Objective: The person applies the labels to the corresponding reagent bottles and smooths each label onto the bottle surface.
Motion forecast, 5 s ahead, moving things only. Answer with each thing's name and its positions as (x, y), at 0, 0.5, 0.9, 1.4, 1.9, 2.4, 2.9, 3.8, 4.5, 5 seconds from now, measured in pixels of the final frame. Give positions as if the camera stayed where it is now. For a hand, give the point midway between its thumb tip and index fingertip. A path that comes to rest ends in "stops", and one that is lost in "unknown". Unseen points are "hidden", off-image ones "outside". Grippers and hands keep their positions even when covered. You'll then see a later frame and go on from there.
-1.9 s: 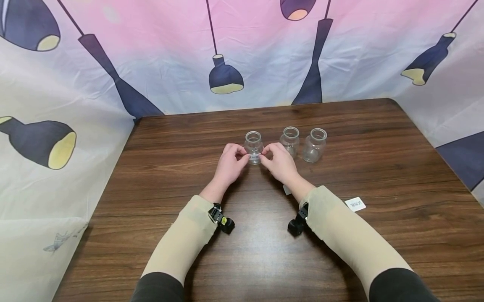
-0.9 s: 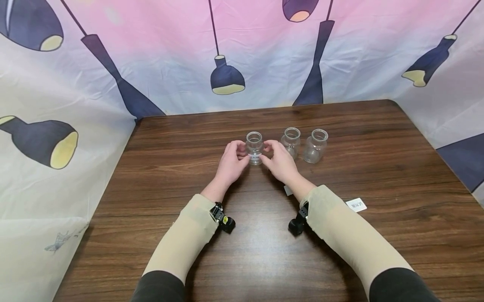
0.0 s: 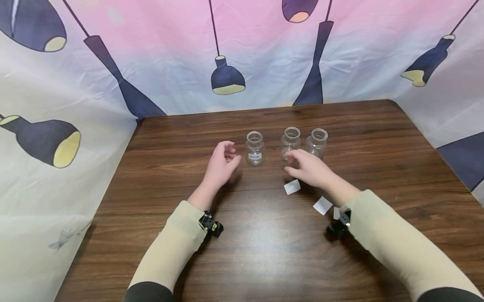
white adhesive label: (323, 206) (323, 206) (322, 204) (317, 191) (300, 166) (286, 166) (284, 166) (288, 163) stops
left hand: (230, 150) (250, 158) (245, 153) (243, 154) (257, 160) (274, 165) (273, 164) (282, 167) stops
right hand: (279, 163) (305, 189) (317, 202) (317, 189) (302, 165) (287, 165) stops

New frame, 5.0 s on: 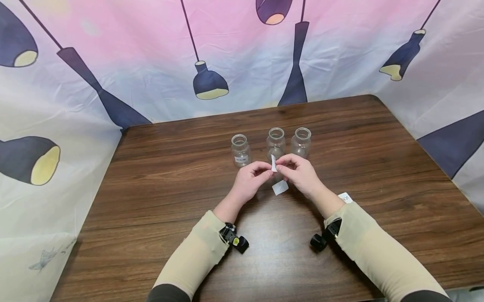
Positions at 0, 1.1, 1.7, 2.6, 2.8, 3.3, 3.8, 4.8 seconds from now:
left hand: (266, 171) (266, 173) (264, 173) (260, 174) (258, 173) (255, 172) (251, 172) (250, 176)
right hand: (271, 166) (267, 171) (267, 174) (272, 172) (273, 171) (276, 169) (278, 169) (282, 168)

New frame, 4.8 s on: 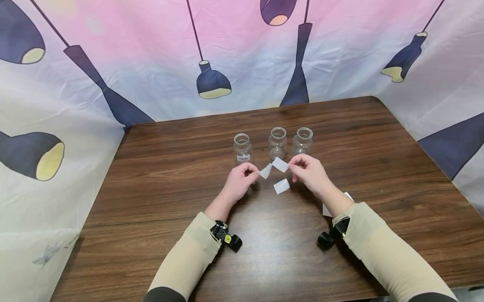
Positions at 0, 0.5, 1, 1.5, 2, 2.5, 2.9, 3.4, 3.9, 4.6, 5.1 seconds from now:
white adhesive label: (281, 164) (279, 165) (279, 165) (278, 166) (276, 165) (275, 166) (274, 170) (273, 172) (274, 172) (273, 166) (273, 165)
label backing paper: (265, 172) (266, 181) (268, 187) (268, 192) stops
left hand: (252, 175) (254, 183) (256, 189) (254, 188) (254, 181) (258, 172) (261, 172) (261, 173) (262, 174) (262, 168) (263, 167)
right hand: (284, 167) (283, 165) (282, 166) (282, 166) (281, 166) (280, 166) (276, 169) stops

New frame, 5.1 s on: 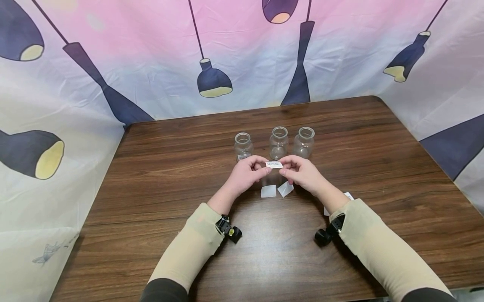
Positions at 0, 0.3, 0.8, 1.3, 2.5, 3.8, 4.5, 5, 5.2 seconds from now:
white adhesive label: (274, 164) (275, 164) (277, 165) (275, 163) (280, 156) (277, 160) stops
left hand: (264, 167) (264, 166) (266, 167) (263, 163) (269, 156) (264, 159) stops
right hand: (274, 168) (276, 164) (278, 163) (277, 164) (282, 155) (278, 160) stops

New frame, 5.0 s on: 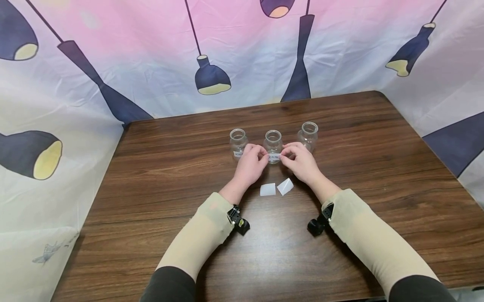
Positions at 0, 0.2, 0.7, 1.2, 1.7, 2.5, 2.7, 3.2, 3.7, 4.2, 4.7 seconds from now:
left hand: (261, 157) (261, 157) (261, 157) (260, 157) (260, 156) (258, 152) (258, 150) (259, 149) (257, 150) (259, 150) (253, 149)
right hand: (276, 157) (276, 157) (276, 156) (276, 157) (276, 157) (276, 154) (277, 151) (274, 149) (275, 149) (275, 150) (284, 150)

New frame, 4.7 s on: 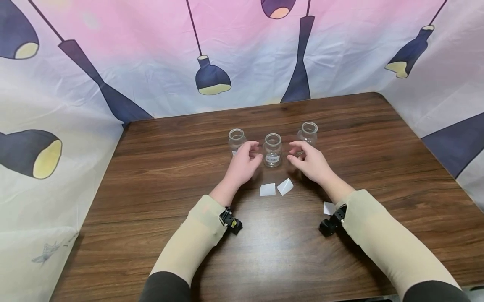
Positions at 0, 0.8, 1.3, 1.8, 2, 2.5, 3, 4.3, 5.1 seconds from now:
left hand: (253, 149) (247, 151) (246, 152) stops
right hand: (284, 150) (309, 172) (314, 194) (313, 196) (314, 199) (317, 202) (320, 204) (321, 202) (327, 205)

